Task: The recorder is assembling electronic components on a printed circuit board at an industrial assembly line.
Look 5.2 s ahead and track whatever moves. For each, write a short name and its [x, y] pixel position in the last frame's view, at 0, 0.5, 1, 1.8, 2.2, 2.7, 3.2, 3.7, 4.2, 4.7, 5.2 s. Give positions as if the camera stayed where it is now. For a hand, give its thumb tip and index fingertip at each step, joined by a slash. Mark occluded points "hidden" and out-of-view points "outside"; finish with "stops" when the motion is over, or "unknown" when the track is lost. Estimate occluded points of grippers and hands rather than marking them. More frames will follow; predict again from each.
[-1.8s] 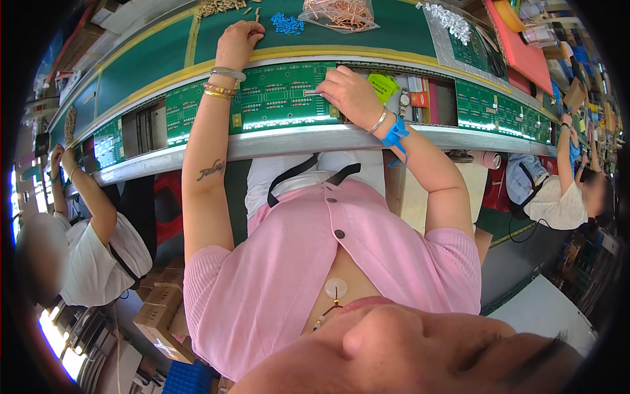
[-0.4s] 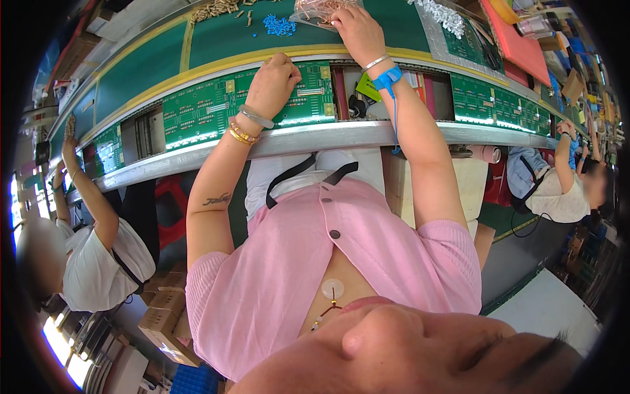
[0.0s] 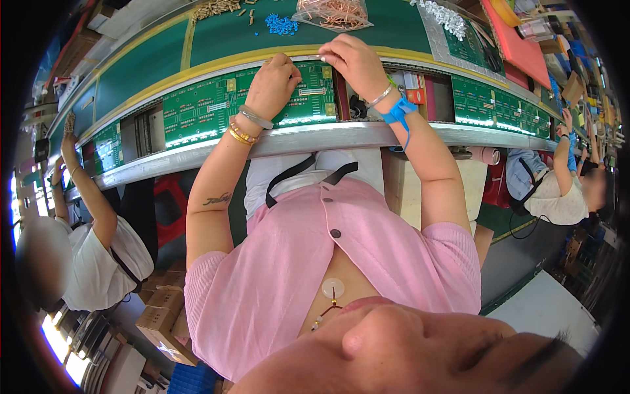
copper jumper wire: [312, 55] [312, 75] [313, 78] [310, 92] stops
copper jumper wire: hidden hidden hidden hidden hidden hidden [311, 31] [308, 48] [310, 79] [310, 91] [313, 90]
left hand: [299, 80]/[297, 79] [300, 80]/[298, 79] [298, 81]/[296, 79] [262, 32]/[258, 31] [268, 45]/[269, 40] [272, 85]/[270, 81] [272, 84]/[270, 82] [274, 81]/[271, 81] [256, 31]/[248, 30] [251, 26]/[247, 24] [249, 26]/[250, 21]
right hand: [327, 57]/[327, 51] [328, 78]/[325, 73] [327, 83]/[326, 79] [332, 97]/[323, 92] [349, 58]/[342, 52] [334, 25]/[335, 23] [325, 36]/[322, 31] [321, 48]/[320, 44] [326, 81]/[324, 76] [325, 93]/[320, 89] [339, 99]/[323, 90]

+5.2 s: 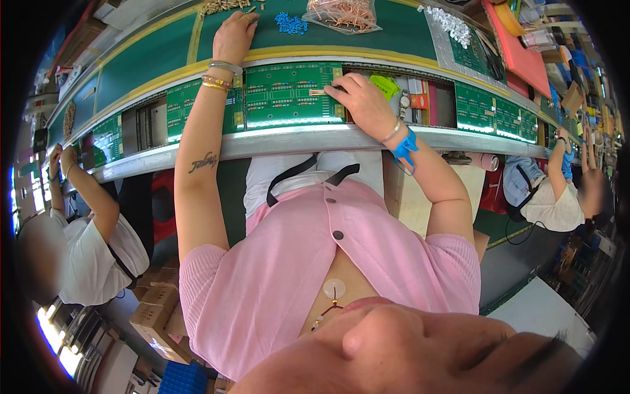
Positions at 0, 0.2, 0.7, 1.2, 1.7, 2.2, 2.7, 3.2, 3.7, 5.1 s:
small white connector: hidden hidden hidden hidden [363, 43] [359, 56] stops
left hand: [257, 24]/[259, 19] [269, 26]/[269, 22] [291, 35]/[288, 31] [265, 40]/[264, 36] [268, 61]/[268, 57] [260, 83]/[258, 81] [255, 85]/[254, 83] [258, 71]/[255, 69] [270, 31]/[266, 28] [333, 88]/[329, 82]
right hand: [345, 101]/[329, 92] [349, 99]/[331, 88] [430, 26]/[426, 21] [404, 12]/[408, 12] [367, 46]/[372, 42] [360, 58]/[362, 52] stops

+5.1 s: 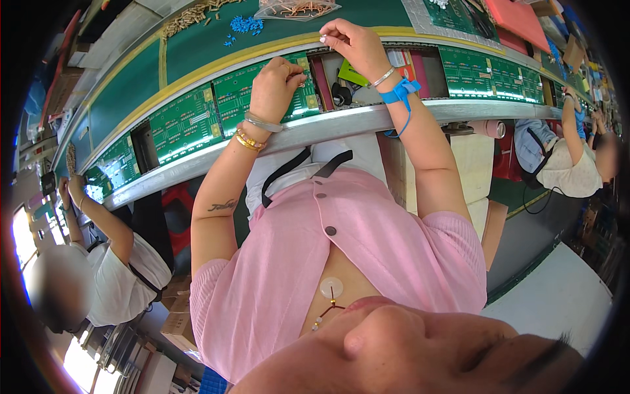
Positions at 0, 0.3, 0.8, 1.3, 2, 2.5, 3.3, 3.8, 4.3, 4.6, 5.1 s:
green printed circuit board: [266, 96] [266, 96] [266, 96] [267, 95] [266, 95] [277, 94] [404, 71] stops
green printed circuit board: [184, 123] [184, 123] [184, 123] [184, 123] [184, 123] [184, 123] [187, 122] [257, 96] [263, 95] stops
small white connector: [323, 38] [322, 42] [312, 61] [304, 73] [306, 71] hidden hidden hidden hidden hidden hidden
left hand: [305, 78]/[301, 73] [306, 77]/[302, 71] [299, 75]/[293, 67] [227, 99]/[217, 106] [230, 96]/[220, 105] [244, 93]/[234, 103] [169, 127]/[150, 129] [214, 107]/[206, 98] [235, 44]/[233, 42] [258, 62]/[254, 58] [271, 79]/[268, 75]
right hand: [325, 40]/[324, 33] [324, 47]/[320, 39] [319, 61]/[314, 54] [309, 74]/[309, 72] [313, 71]/[315, 69] [302, 102]/[288, 96] [345, 104]/[341, 93] [309, 15]/[309, 13] [308, 31]/[308, 28] [310, 40]/[301, 37] [308, 42]/[299, 36]

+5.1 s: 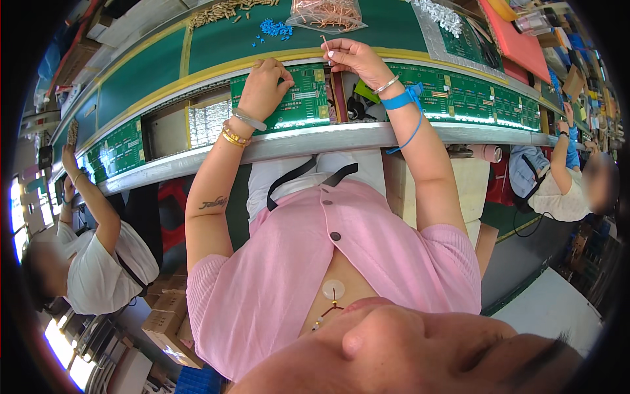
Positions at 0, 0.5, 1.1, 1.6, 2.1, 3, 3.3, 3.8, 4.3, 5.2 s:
copper jumper wire: [326, 44] [314, 73] [307, 95] stops
copper jumper wire: hidden hidden hidden hidden hidden hidden hidden [311, 72] [309, 94] [310, 96]
left hand: [290, 85]/[288, 80] [276, 68]/[275, 63] [252, 59]/[254, 51] [250, 59]/[250, 56] [254, 75]/[254, 72] [270, 85]/[268, 84] [270, 86]/[268, 84] [263, 46]/[258, 42] [271, 42]/[267, 37] [250, 71]/[247, 67]
right hand: [331, 54]/[322, 47] [326, 75]/[321, 71] [318, 101]/[312, 97] [338, 106]/[319, 92] [332, 21]/[329, 18] [330, 18]/[334, 17] [332, 19]/[335, 16] [324, 73]/[323, 68] [321, 97]/[319, 93] [337, 41]/[330, 36]

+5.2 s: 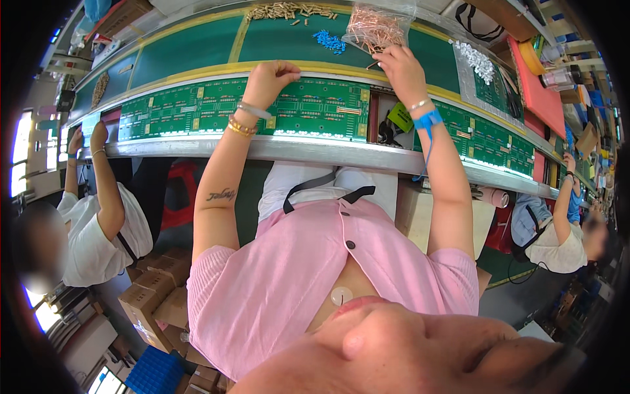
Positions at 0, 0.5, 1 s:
copper jumper wire: [373, 65] [366, 65] [348, 103]
left hand: [299, 75]/[296, 71] [292, 93]/[291, 92] [292, 97]/[291, 91]
right hand: [383, 68]/[378, 62] [377, 69]/[378, 67] [364, 109]/[359, 103]

